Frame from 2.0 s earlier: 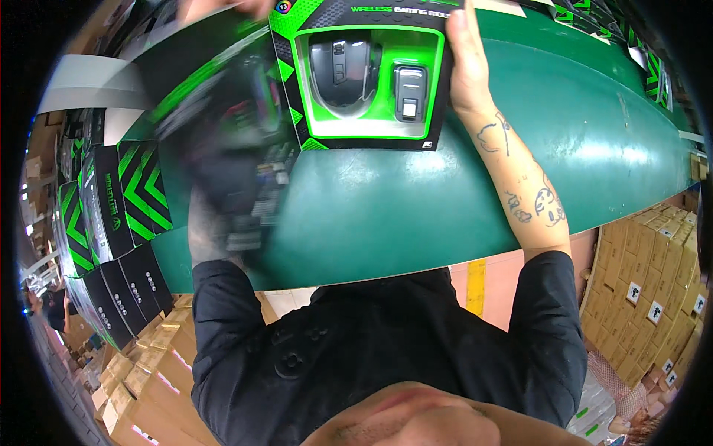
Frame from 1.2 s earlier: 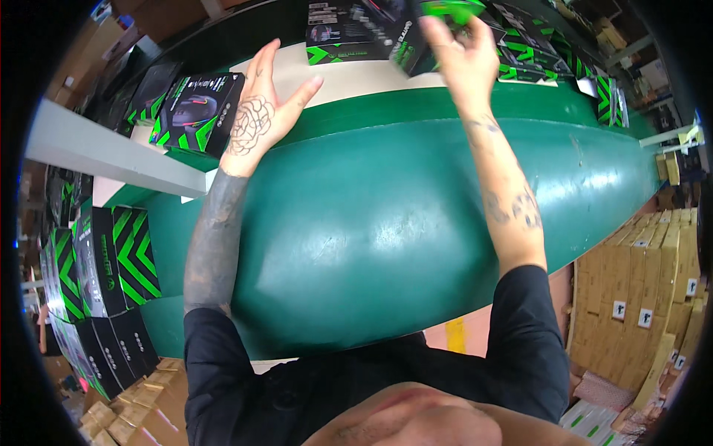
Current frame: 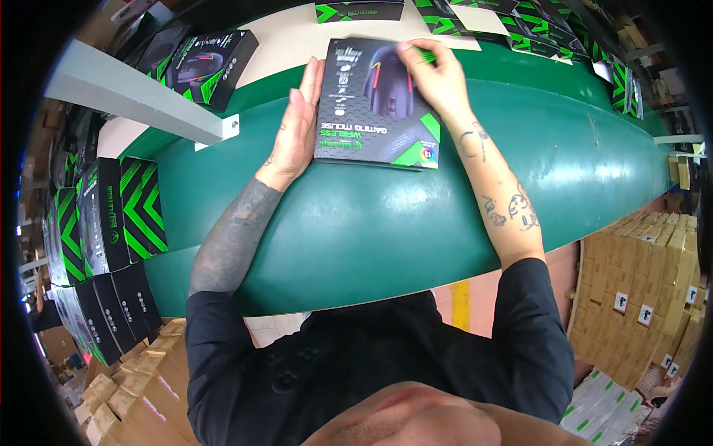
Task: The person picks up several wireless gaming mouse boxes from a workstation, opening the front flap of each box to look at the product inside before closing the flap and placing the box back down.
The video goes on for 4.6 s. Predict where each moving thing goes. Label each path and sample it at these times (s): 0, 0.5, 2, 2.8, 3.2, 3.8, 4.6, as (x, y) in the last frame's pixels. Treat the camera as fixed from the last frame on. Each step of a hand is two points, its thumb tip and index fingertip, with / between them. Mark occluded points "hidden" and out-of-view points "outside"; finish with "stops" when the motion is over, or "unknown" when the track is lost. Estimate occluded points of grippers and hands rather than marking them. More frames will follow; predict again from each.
black and green gaming mouse box: (379, 103) (379, 109) (356, 84) (335, 108) (362, 98) (229, 36) (229, 36)
black and green gaming mouse box: hidden hidden hidden hidden hidden outside (368, 64)
left hand: (302, 85)/(327, 62) (331, 92)/(326, 71) (274, 37)/(295, 17) (168, 55)/(211, 70) (351, 103)/(338, 38) (346, 50)/(345, 18) (324, 50)/(293, 15)
right hand: (402, 46)/(413, 45) (480, 57)/(449, 44) (394, 33)/(392, 17) (482, 32)/outside (456, 8)/outside (437, 18)/outside (398, 34)/(420, 5)

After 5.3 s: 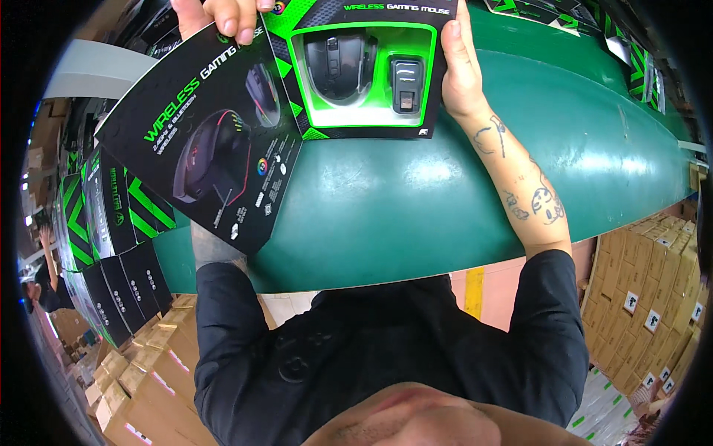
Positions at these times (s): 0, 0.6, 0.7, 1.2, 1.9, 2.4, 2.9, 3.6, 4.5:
black and green gaming mouse box: (365, 65) outside outside outside stops
black and green gaming mouse box: outside outside outside outside (399, 61) (385, 63) (348, 4) outside outside
black and green gaming mouse box: hidden hidden hidden hidden hidden hidden outside outside (431, 61)
left hand: (170, 1)/(222, 33) (359, 58)/outside (291, 5)/outside outside (325, 2)/outside outside/(257, 2) (364, 47)/(385, 11) outside (413, 9)/outside
right hand: (452, 12)/outside outside (324, 5)/outside outside outside outside (510, 4)/outside outside outside

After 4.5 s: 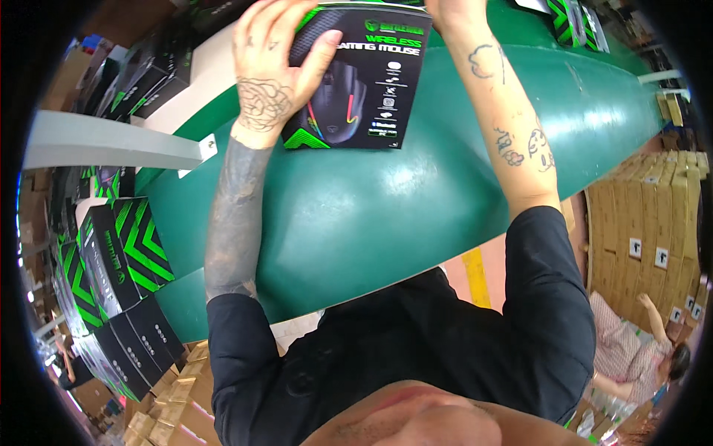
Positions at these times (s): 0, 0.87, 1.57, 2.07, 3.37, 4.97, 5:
black and green gaming mouse box: (354, 78) (348, 93) (224, 48) (218, 35) hidden hidden hidden
black and green gaming mouse box: hidden hidden outside (366, 37) (223, 15) (179, 43) (179, 43)
black and green gaming mouse box: hidden hidden outside outside outside (377, 99) (379, 102)
left hand: (330, 37)/(311, 6) (187, 34)/(198, 68) (290, 48)/(279, 13) (335, 7)/outside (181, 55)/(196, 44) (361, 41)/(353, 19) (358, 41)/(352, 21)
right hand: outside (420, 85)/(400, 50) (405, 39)/(425, 29) (438, 2)/outside (430, 9)/(428, 1) (433, 37)/(420, 13) (446, 36)/(420, 13)

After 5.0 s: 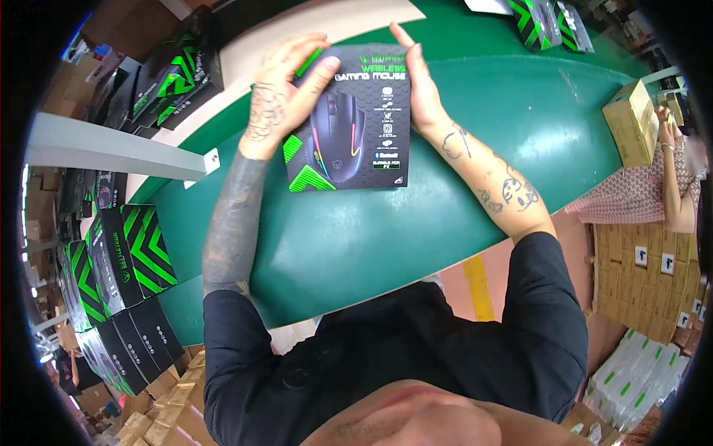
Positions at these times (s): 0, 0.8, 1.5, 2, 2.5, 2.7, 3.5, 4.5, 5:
black and green gaming mouse box: (348, 117) (331, 115) (225, 37) (225, 37) (225, 37) (225, 37) (225, 37) (225, 37) hidden
black and green gaming mouse box: hidden hidden outside (295, 35) (368, 90) (369, 108) (339, 107) (290, 14) (290, 14)
black and green gaming mouse box: hidden hidden outside outside outside outside hidden outside (339, 81)
left hand: (327, 63)/(322, 43) (379, 170)/(388, 108) (313, 62)/(300, 46) (258, 26)/(259, 26) (208, 51)/(281, 32) (321, 85)/(318, 49) (158, 72)/(204, 91) (341, 45)/(320, 28) (305, 56)/(280, 14)
right hand: (410, 47)/(389, 29) (408, 29)/(409, 26) outside (335, 22)/outside (409, 40)/outside (389, 14)/outside (412, 85)/(402, 39) (406, 8)/outside (382, 102)/(399, 46)

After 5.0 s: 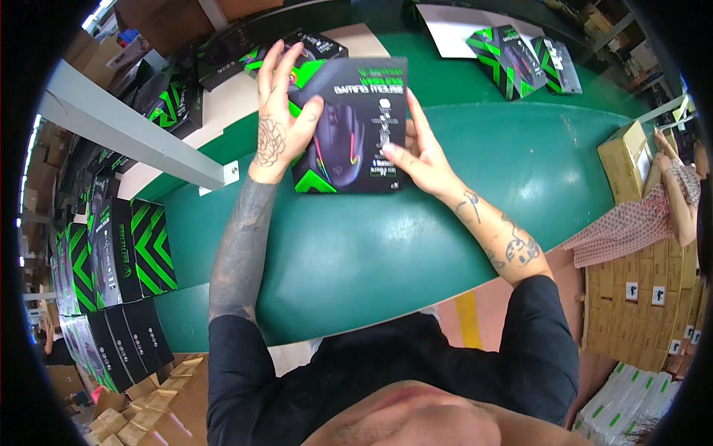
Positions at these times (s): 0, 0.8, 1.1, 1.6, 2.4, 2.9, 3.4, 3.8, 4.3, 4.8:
black and green gaming mouse box: (350, 125) (364, 131) (255, 58) (228, 54) hidden hidden hidden hidden hidden hidden
black and green gaming mouse box: (507, 61) (507, 61) (507, 61) (463, 44) (345, 125) (343, 129) (353, 120) (278, 38) stops
black and green gaming mouse box: hidden hidden hidden hidden hidden hidden hidden hidden (409, 31) (389, 34)
left hand: (321, 94)/(302, 49) (296, 79)/(300, 75) (231, 96)/(244, 94) (318, 84)/(339, 91) (345, 53)/(326, 21) (152, 95)/(206, 105) (275, 77)/(291, 75) (314, 107)/(321, 106) (390, 21)/(371, 17) (381, 17)/(376, 21)
right hand: (387, 146)/(408, 91) (417, 138)/(416, 96) (456, 92)/(480, 62) (483, 83)/(495, 56) (388, 137)/(386, 119) (392, 153)/(394, 111) (429, 117)/(392, 109) (416, 96)/(420, 85) (450, 26)/(467, 21) (425, 24)/(445, 26)

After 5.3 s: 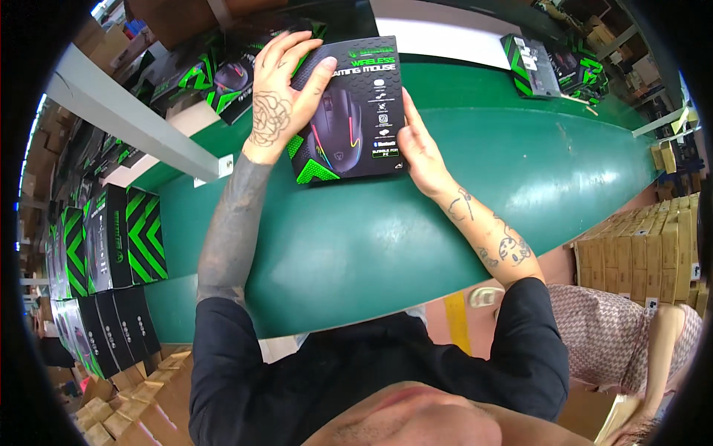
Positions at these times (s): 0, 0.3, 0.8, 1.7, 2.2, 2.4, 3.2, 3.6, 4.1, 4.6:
black and green gaming mouse box: (345, 111) (326, 128) (335, 131) (374, 121) (182, 59) (182, 59) (182, 59) (182, 59) hidden hidden
black and green gaming mouse box: (530, 67) (530, 67) (530, 67) (530, 67) (530, 67) (530, 75) (407, 139) (377, 136) (394, 149) (382, 127)
left hand: (329, 68)/(318, 47) (357, 103)/(326, 65) (224, 51)/(258, 73) (310, 83)/(319, 87) (321, 79)/(324, 79) (378, 120)/(372, 113) (353, 97)/(356, 90) (364, 94)/(334, 38) (233, 52)/(293, 95) (326, 72)/(332, 72)
right hand: (396, 128)/(404, 88) (367, 157)/(377, 110) (378, 177)/(401, 102) (435, 124)/(414, 98) (486, 77)/(507, 72) (532, 78)/(548, 84) (453, 118)/(450, 92) (415, 154)/(444, 94) (437, 159)/(442, 109) (484, 119)/(442, 109)

